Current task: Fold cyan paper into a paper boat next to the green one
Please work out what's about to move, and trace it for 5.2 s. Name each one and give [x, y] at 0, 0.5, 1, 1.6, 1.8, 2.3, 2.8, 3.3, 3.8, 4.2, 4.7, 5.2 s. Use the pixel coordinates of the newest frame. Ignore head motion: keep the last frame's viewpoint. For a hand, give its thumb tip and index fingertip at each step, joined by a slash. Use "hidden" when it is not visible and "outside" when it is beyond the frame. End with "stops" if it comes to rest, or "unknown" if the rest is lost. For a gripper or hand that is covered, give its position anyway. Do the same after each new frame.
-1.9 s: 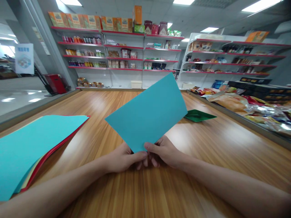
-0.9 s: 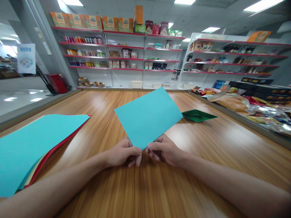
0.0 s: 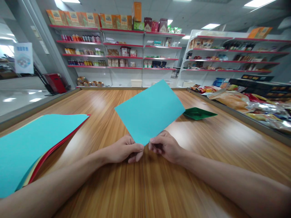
folded cyan paper sheet: [150, 111] [140, 103] [141, 106] [144, 107] [145, 106] [145, 108] [141, 110] [146, 112] [141, 110] [141, 114] [139, 115] [138, 115]
left hand: [145, 146]/[136, 163] [147, 140]/[144, 157] [148, 141]/[143, 159] [148, 143]/[143, 160] [147, 142]/[143, 160] [146, 144]/[142, 161] [147, 144]/[142, 162] [148, 149]/[142, 165] [148, 138]/[149, 151] [148, 139]/[149, 156] [146, 140]/[148, 157] [145, 141]/[147, 158]
right hand: [151, 140]/[152, 150] [150, 136]/[157, 144] [153, 131]/[159, 139] [157, 126]/[162, 134] [157, 126]/[163, 134] [161, 122]/[166, 128] [159, 124]/[165, 132] [166, 119]/[171, 123] [153, 134]/[159, 143] [161, 123]/[163, 134] [162, 122]/[165, 131] [162, 120]/[165, 129]

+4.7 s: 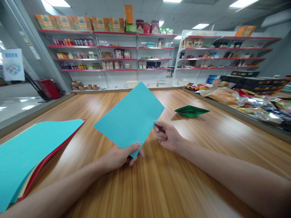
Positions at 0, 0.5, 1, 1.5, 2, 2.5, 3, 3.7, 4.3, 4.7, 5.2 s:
folded cyan paper sheet: [132, 118] [132, 118] [133, 118] [133, 118] [132, 119] [133, 120] [132, 120] [133, 121] [131, 120] [135, 142] [137, 165]
left hand: [140, 142]/[143, 158] [140, 142]/[142, 158] [139, 143]/[141, 160] [139, 144]/[140, 161] [139, 144]/[140, 161] [138, 144]/[138, 161] [136, 144]/[137, 160] [139, 145]/[136, 163] [134, 144]/[134, 159] [99, 118]/[105, 127] [137, 158]/[144, 141]
right hand: [155, 123]/[158, 131] [155, 121]/[159, 130] [159, 117]/[163, 123] [161, 116]/[165, 120] [159, 119]/[164, 125] [162, 115]/[166, 119] [164, 120]/[165, 119] [165, 116]/[167, 121] [166, 116]/[164, 120] [152, 132]/[160, 137] [149, 144]/[150, 139]

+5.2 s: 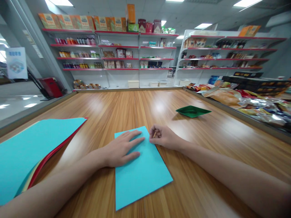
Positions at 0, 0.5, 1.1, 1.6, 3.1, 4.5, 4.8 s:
folded cyan paper sheet: [138, 162] [125, 149] [126, 150] [119, 143] stops
left hand: [138, 155]/[145, 139] [137, 155]/[139, 131] unknown
right hand: [150, 142]/[152, 138] [145, 150]/[150, 145] [152, 165]/[156, 159] [149, 155]/[151, 152] [149, 146]/[149, 146] [131, 125]/[131, 126] [128, 120]/[126, 120]

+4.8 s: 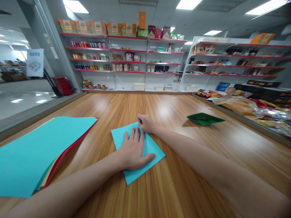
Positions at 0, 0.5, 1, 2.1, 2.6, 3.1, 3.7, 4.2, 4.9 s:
folded cyan paper sheet: [135, 150] [137, 152] [140, 153] [138, 153] [141, 163] [142, 163] [138, 162] [138, 162] [137, 183]
left hand: [156, 155]/[145, 131] [156, 166]/[150, 137] [158, 166]/[152, 138] [156, 168]/[151, 138] [160, 159]/[158, 149] [151, 146]/[154, 146] [145, 145]/[152, 144] [151, 149]/[156, 147] [150, 140]/[149, 143]
right hand: [142, 124]/[141, 123] [151, 131]/[152, 130] [158, 142]/[160, 141] [146, 121]/[147, 120] [162, 134]/[161, 130] [158, 138]/[159, 132] [158, 134]/[156, 129] [154, 135]/[157, 141] [151, 147]/[157, 153]

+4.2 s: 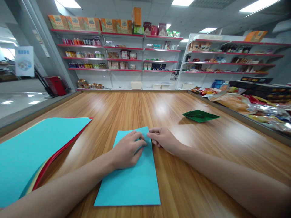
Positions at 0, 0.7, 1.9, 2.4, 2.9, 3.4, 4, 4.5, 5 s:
folded cyan paper sheet: [130, 163] [128, 186] [125, 184] [125, 184] [124, 184] [123, 183] [122, 183] [121, 183] [124, 183]
left hand: [144, 149]/[149, 147] [143, 140]/[142, 143] [144, 142]/[141, 147] [143, 143]/[141, 147] [144, 145]/[142, 149] [144, 146]/[142, 150] [144, 147]/[142, 150] [144, 148]/[142, 152] [144, 145]/[141, 149]
right hand: [147, 134]/[150, 140] [144, 146]/[150, 153] [147, 145]/[148, 148] [147, 146]/[149, 149] stops

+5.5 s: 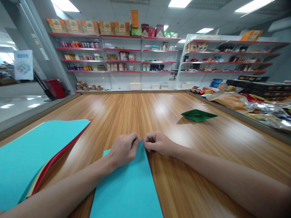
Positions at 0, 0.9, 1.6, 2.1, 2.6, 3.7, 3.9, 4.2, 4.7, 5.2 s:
folded cyan paper sheet: [126, 182] [131, 177] [133, 172] [132, 173] [132, 171] [127, 169] [124, 168] [120, 165] [116, 165] [111, 159]
left hand: [140, 140]/[139, 145] [134, 132]/[132, 139] [127, 127]/[125, 134] [141, 143]/[142, 144] [136, 142]/[137, 146] [139, 143]/[137, 148] [134, 139]/[134, 144] [131, 136]/[131, 141] [135, 139]/[134, 145] [129, 135]/[130, 141]

